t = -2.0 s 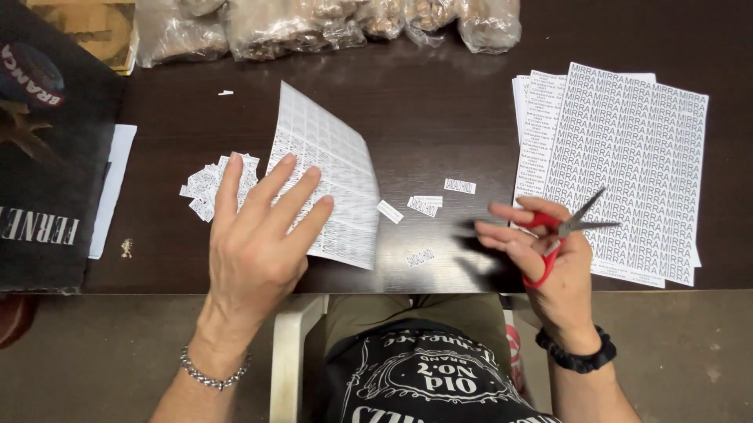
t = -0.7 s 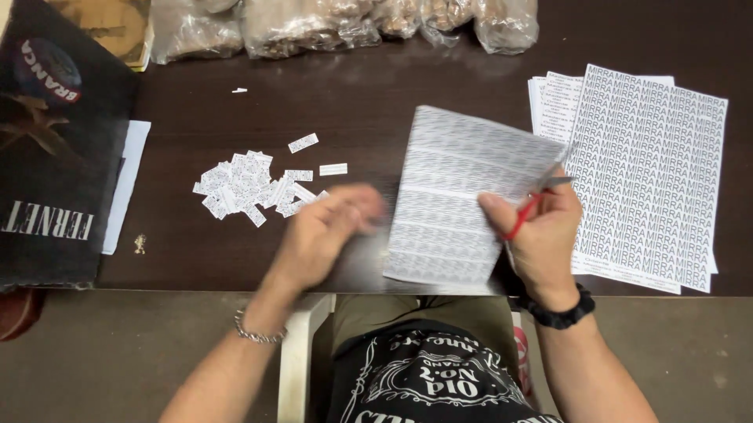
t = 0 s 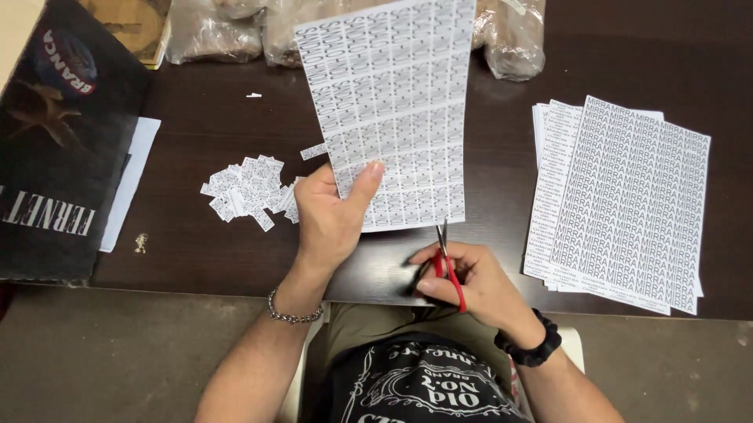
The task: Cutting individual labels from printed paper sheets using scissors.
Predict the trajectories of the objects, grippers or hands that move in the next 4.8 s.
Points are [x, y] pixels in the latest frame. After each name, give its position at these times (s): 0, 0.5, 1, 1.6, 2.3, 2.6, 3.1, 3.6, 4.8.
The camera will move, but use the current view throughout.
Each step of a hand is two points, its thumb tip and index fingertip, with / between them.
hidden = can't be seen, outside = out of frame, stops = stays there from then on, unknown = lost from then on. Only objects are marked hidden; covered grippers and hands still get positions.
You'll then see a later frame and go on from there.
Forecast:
red-handled scissors: [445, 258] [450, 256] [455, 254] [458, 249] [464, 247] [466, 252] [468, 251] [468, 274] [480, 247]
printed SANDALO label sheet: [394, 123] [395, 128] [405, 129] [417, 140] [427, 153] [429, 154] [434, 161] [432, 160] [440, 187]
left hand: [380, 166]/[380, 180] [376, 180]/[377, 186] [377, 182]/[377, 183] [389, 174]/[384, 158] [405, 179]/[400, 167] [408, 186]/[403, 173] [412, 195]/[407, 187] [417, 194]/[413, 191] [425, 225]/[417, 219]
right hand: [420, 288]/[415, 263] [427, 281]/[423, 259] [424, 277]/[422, 258] [422, 269]/[423, 264] [429, 263]/[432, 267] [429, 263]/[434, 270] [436, 265]/[439, 265] [430, 266]/[433, 265] [430, 258]/[440, 254]

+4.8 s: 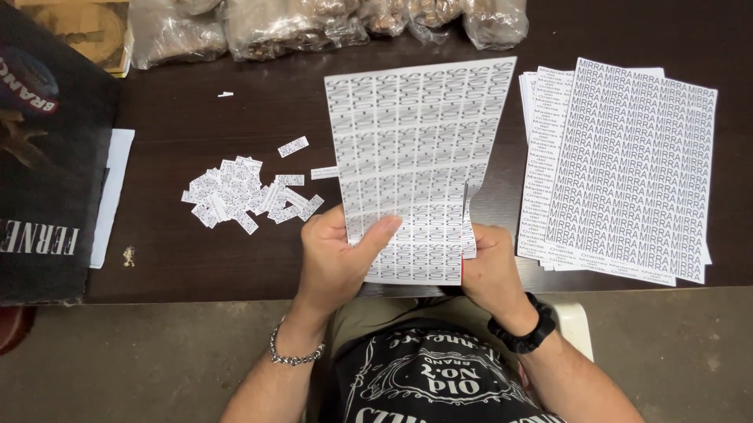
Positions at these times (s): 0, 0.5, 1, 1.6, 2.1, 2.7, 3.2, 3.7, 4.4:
red-handled scissors: [464, 235] [459, 208] [458, 239] [464, 241] [465, 236] [464, 242] [458, 240] [459, 243] [460, 191]
printed SANDALO label sheet: [414, 176] [403, 183] [405, 202] [409, 216] [410, 229] [406, 225] [403, 254] [404, 233] [407, 256]
left hand: [401, 219]/[393, 212] [388, 187]/[383, 184] [397, 191]/[393, 186] [406, 201]/[403, 201] [409, 213]/[404, 219] [415, 230]/[404, 218] [415, 214]/[402, 209] [407, 214]/[393, 214] [400, 219]/[386, 226]
right hand: [412, 251]/[423, 245] [413, 258]/[422, 249] [413, 255]/[423, 250] [419, 255]/[435, 258] [426, 253]/[445, 255] [416, 250]/[431, 250] [416, 251]/[434, 251] [418, 244]/[433, 252] [407, 243]/[428, 241]

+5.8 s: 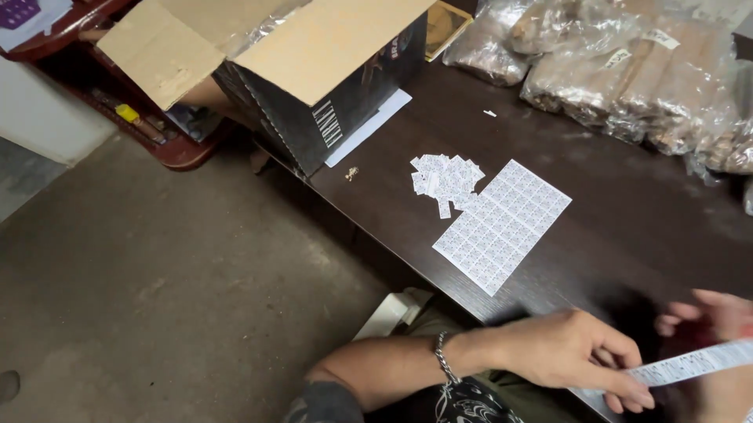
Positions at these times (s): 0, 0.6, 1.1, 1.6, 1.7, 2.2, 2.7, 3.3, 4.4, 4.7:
red-handled scissors: [730, 331] [729, 377] [725, 376] [720, 375] [715, 383] [733, 381] [583, 327] [631, 337] [604, 338] [615, 332]
narrow strip of labels: [688, 367] [635, 354] [650, 336] [595, 346] [595, 347] [568, 291] [546, 255] [572, 266] [607, 270] [602, 275]
left hand: [643, 402]/[645, 400] [614, 371]/[603, 371] [605, 330]/[595, 330] [632, 407]/[634, 359] [641, 378]/[633, 355] [616, 307]/[615, 306] [601, 274]/[602, 264] [624, 295]/[618, 293] [640, 290]/[631, 299] [641, 296]/[633, 303]
right hand: [718, 296]/[705, 296] [694, 346]/[714, 348] [735, 370]/[712, 366] [683, 355]/[711, 337] [659, 347]/[692, 335] [676, 344]/[703, 337] [541, 341]/[546, 308] [584, 340]/[588, 314] [560, 345]/[566, 313] [574, 333]/[576, 319]

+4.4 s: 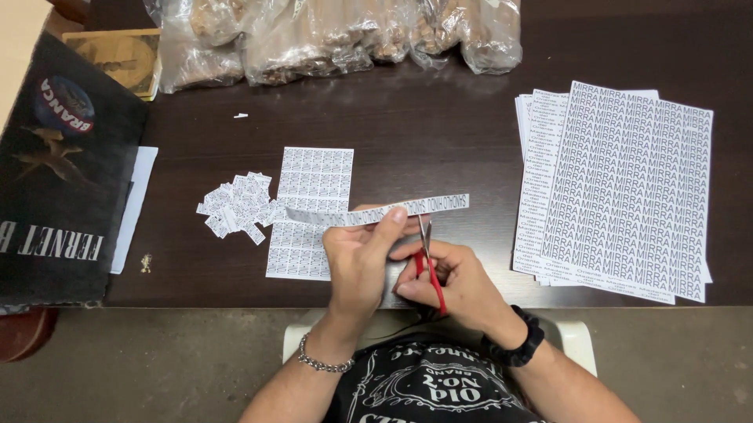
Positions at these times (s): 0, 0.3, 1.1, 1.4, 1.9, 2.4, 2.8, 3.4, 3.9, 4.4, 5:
red-handled scissors: [427, 258] [429, 250] [389, 239] [300, 222] [263, 174] [245, 223] [242, 226] [253, 194] [239, 232] [224, 238] [248, 205]
narrow strip of labels: [376, 214] [375, 221] [334, 216] [228, 211] [191, 226] [176, 213] [182, 214] [181, 229] [164, 213] [197, 216] [179, 225]
left hand: [406, 215]/[410, 222] [410, 219]/[412, 226] [360, 209]/[371, 221] [255, 195]/[280, 198] [209, 216]/[214, 211] [186, 199]/[216, 204] [188, 205]/[217, 208] [202, 213]/[220, 216] [163, 212]/[192, 214] [198, 212]/[227, 216] [195, 212]/[218, 217]
right hand: [398, 291]/[393, 258] [400, 275]/[400, 259] [357, 267]/[360, 259] [276, 250]/[281, 246] [230, 209]/[241, 183] [224, 252]/[229, 243] [221, 250]/[231, 251] [219, 223]/[230, 208] [211, 256]/[219, 248] [200, 267]/[212, 265] [216, 230]/[227, 225]

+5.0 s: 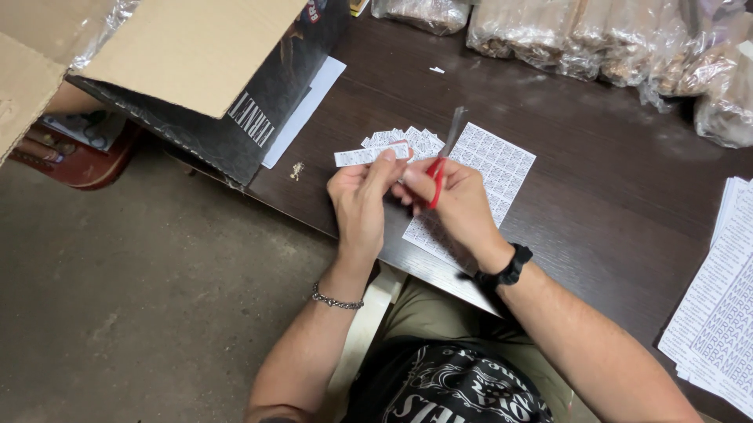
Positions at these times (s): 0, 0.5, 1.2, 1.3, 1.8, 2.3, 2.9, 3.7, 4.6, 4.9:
red-handled scissors: [440, 165] [427, 182] [412, 190] [411, 190] [445, 222] [545, 315] [642, 338] [675, 378] [697, 408] [588, 374]
printed SANDALO label sheet: [473, 192] [473, 192] [473, 192] [473, 192] [473, 192] [473, 192] [556, 246] [601, 305] [538, 231] [580, 160]
narrow strip of labels: [372, 154] [384, 136] [400, 154] [400, 154] [392, 158] hidden hidden hidden hidden hidden
small cut paper label: hidden hidden hidden hidden hidden hidden [490, 144] [490, 142] [488, 124] [488, 124]
left hand: [398, 149]/[406, 163] [369, 141]/[379, 149] [393, 149]/[400, 161] [393, 149]/[400, 161] [376, 154]/[370, 176] [439, 236]/[440, 216] [500, 326]/[505, 252] [511, 237]/[505, 170] [535, 240]/[527, 243] [578, 217]/[570, 225]
right hand: [402, 175]/[404, 173] [396, 196]/[396, 187] [385, 206]/[384, 206] [385, 206]/[385, 207] [459, 213]/[416, 255] [516, 357]/[510, 263] [613, 368]/[572, 296] [626, 373]/[645, 349] [629, 393]/[650, 361] [563, 396]/[550, 357]

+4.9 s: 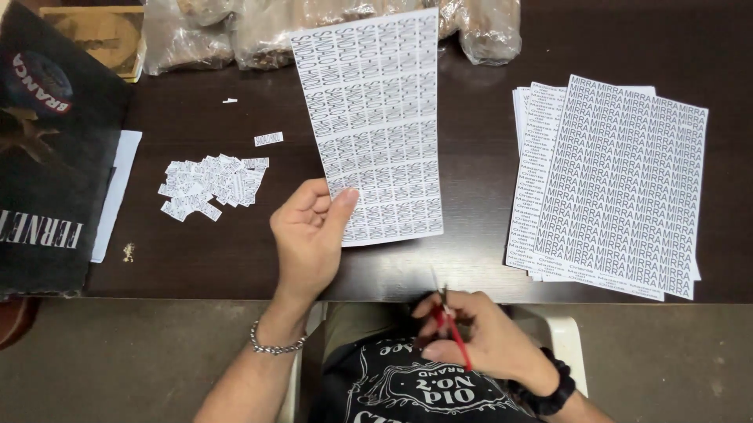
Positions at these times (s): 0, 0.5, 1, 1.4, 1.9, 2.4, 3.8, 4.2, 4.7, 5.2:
red-handled scissors: [447, 320] [435, 281] [424, 212] [460, 263] [451, 244] [449, 245] [450, 240] [453, 237] [454, 236] [463, 237]
printed SANDALO label sheet: [374, 132] [224, 126] [283, 151] [319, 106] [397, 108] [400, 113] [392, 105] [405, 119] [410, 123] [426, 134]
left hand: [352, 193]/[351, 202] [261, 190]/[261, 204] [293, 201]/[299, 185] [317, 165]/[321, 164] [366, 173]/[367, 178] [367, 175]/[369, 179] [375, 166]/[371, 168] [393, 167]/[384, 160] [394, 173]/[385, 166] [399, 188]/[393, 178]
right hand: [424, 352]/[418, 318] [396, 302]/[417, 222] [436, 195]/[407, 172] [432, 291]/[426, 261] [424, 268]/[425, 250] [425, 268]/[423, 251] [415, 260]/[421, 255] [417, 255]/[421, 255] [419, 250]/[423, 254] [426, 252]/[430, 252]

